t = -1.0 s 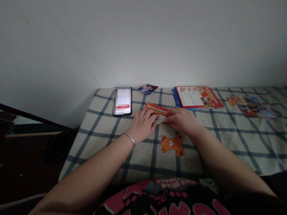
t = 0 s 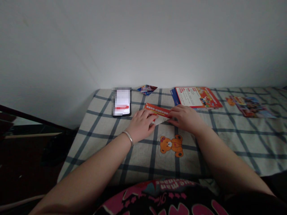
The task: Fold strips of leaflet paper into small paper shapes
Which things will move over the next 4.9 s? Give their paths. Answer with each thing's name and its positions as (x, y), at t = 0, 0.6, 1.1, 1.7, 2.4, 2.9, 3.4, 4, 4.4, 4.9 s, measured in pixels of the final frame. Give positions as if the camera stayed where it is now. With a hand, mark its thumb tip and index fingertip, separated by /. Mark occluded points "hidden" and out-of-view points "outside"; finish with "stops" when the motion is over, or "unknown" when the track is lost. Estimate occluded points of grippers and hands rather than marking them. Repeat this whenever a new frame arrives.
left hand: (153, 125)/(157, 117) (157, 125)/(158, 124) (154, 121)/(153, 123) (150, 119)/(153, 122) (149, 114)/(144, 110) (149, 115)/(145, 117) (154, 123)/(156, 113) (154, 123)/(155, 111) (155, 125)/(156, 113) (155, 126)/(156, 112)
right hand: (170, 120)/(169, 117) (167, 120)/(166, 120) (163, 120)/(162, 119) (165, 120)/(161, 117) (166, 112)/(167, 108) (168, 110)/(168, 109) (167, 115)/(163, 107) (170, 123)/(164, 122) (167, 124)/(165, 125) (160, 117)/(161, 117)

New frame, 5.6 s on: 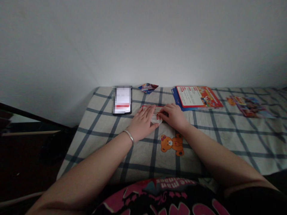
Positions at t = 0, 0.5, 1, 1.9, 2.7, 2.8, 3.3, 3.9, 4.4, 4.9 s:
left hand: (158, 124)/(155, 107) (157, 123)/(156, 109) (158, 123)/(155, 114) (157, 124)/(155, 117) (157, 125)/(154, 117) (157, 125)/(155, 118) (157, 125)/(155, 117) (153, 124)/(155, 116) (153, 124)/(149, 115) (154, 124)/(157, 115)
right hand: (159, 114)/(161, 115) (162, 112)/(162, 113) (160, 112)/(161, 113) (162, 119)/(161, 119) (169, 119)/(168, 121) (170, 118)/(168, 118) (171, 116)/(171, 118) (170, 117)/(168, 118) (170, 115)/(171, 117) (164, 116)/(166, 108)

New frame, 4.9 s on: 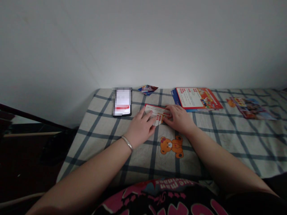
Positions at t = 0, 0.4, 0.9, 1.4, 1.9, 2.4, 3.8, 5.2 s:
left hand: (154, 126)/(157, 117) (151, 123)/(153, 119) (158, 132)/(153, 115) (153, 127)/(153, 117) (154, 126)/(153, 112) (157, 129)/(152, 116) (155, 126)/(153, 112) (153, 124)/(156, 119)
right hand: (164, 118)/(166, 110) (168, 115)/(165, 113) (165, 122)/(161, 121) (163, 125)/(158, 114) (162, 125)/(158, 115) (163, 125)/(158, 114) (161, 126)/(156, 119) (163, 121)/(162, 122)

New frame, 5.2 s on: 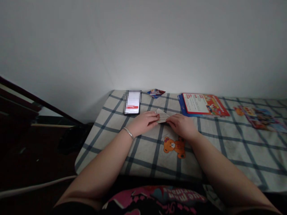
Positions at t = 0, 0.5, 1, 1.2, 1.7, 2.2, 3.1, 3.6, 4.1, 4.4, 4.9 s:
left hand: (158, 124)/(161, 120) (153, 123)/(156, 123) (158, 120)/(156, 121) (157, 118)/(155, 119) (156, 117)/(153, 117) (157, 121)/(160, 120) (158, 126)/(160, 121) (153, 123)/(148, 124) (152, 121)/(145, 123) (152, 120)/(146, 122) (155, 123)/(157, 112)
right hand: (168, 122)/(166, 123) (168, 124)/(168, 125) (164, 121)/(163, 120) (165, 118)/(164, 119) (164, 117)/(165, 118) (165, 116)/(165, 117) (166, 121)/(161, 121) (178, 119)/(174, 120) (180, 119)/(175, 120) (181, 118)/(176, 119) (168, 120)/(167, 114)

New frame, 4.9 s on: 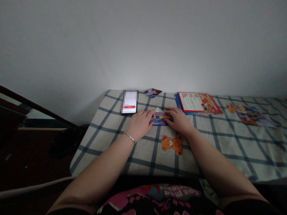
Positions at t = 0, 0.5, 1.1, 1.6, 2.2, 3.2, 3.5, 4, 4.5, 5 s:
red and white leaflet paper strip: (160, 118) (159, 121) (158, 121) (161, 110) (158, 114) stops
left hand: (153, 122)/(154, 111) (153, 122)/(155, 110) (151, 119)/(157, 106) (149, 113)/(153, 110) (156, 126)/(160, 123) (159, 129)/(164, 121) (160, 130)/(164, 122) (163, 134)/(165, 122) (163, 132)/(164, 121) (162, 131)/(164, 121)
right hand: (165, 119)/(164, 113) (165, 122)/(164, 116) (165, 120)/(163, 111) (172, 112)/(172, 113) (164, 122)/(163, 121) (165, 119)/(168, 119) (166, 119)/(167, 117) (169, 118)/(167, 115) (166, 119)/(166, 112) (170, 118)/(167, 111)

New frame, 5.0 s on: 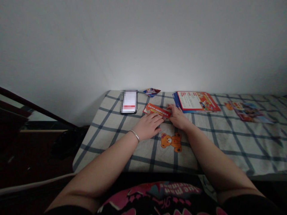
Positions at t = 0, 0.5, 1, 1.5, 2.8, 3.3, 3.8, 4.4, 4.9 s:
red and white leaflet paper strip: (157, 112) (158, 112) (158, 112) (157, 112) (158, 112) (159, 112) (159, 112) (163, 124) (159, 119)
left hand: (162, 130)/(164, 120) (163, 128)/(165, 120) (159, 127)/(161, 120) (156, 127)/(158, 122) (154, 122)/(159, 119) (152, 120)/(157, 121) (162, 127)/(162, 122) (152, 124)/(155, 127) (149, 118)/(151, 117)
right hand: (170, 117)/(166, 110) (167, 117)/(166, 110) (168, 117)/(166, 111) (170, 117)/(164, 114) (165, 119)/(163, 111) (173, 117)/(164, 110) (171, 116)/(164, 110) (173, 116)/(164, 110) (164, 123)/(160, 114)

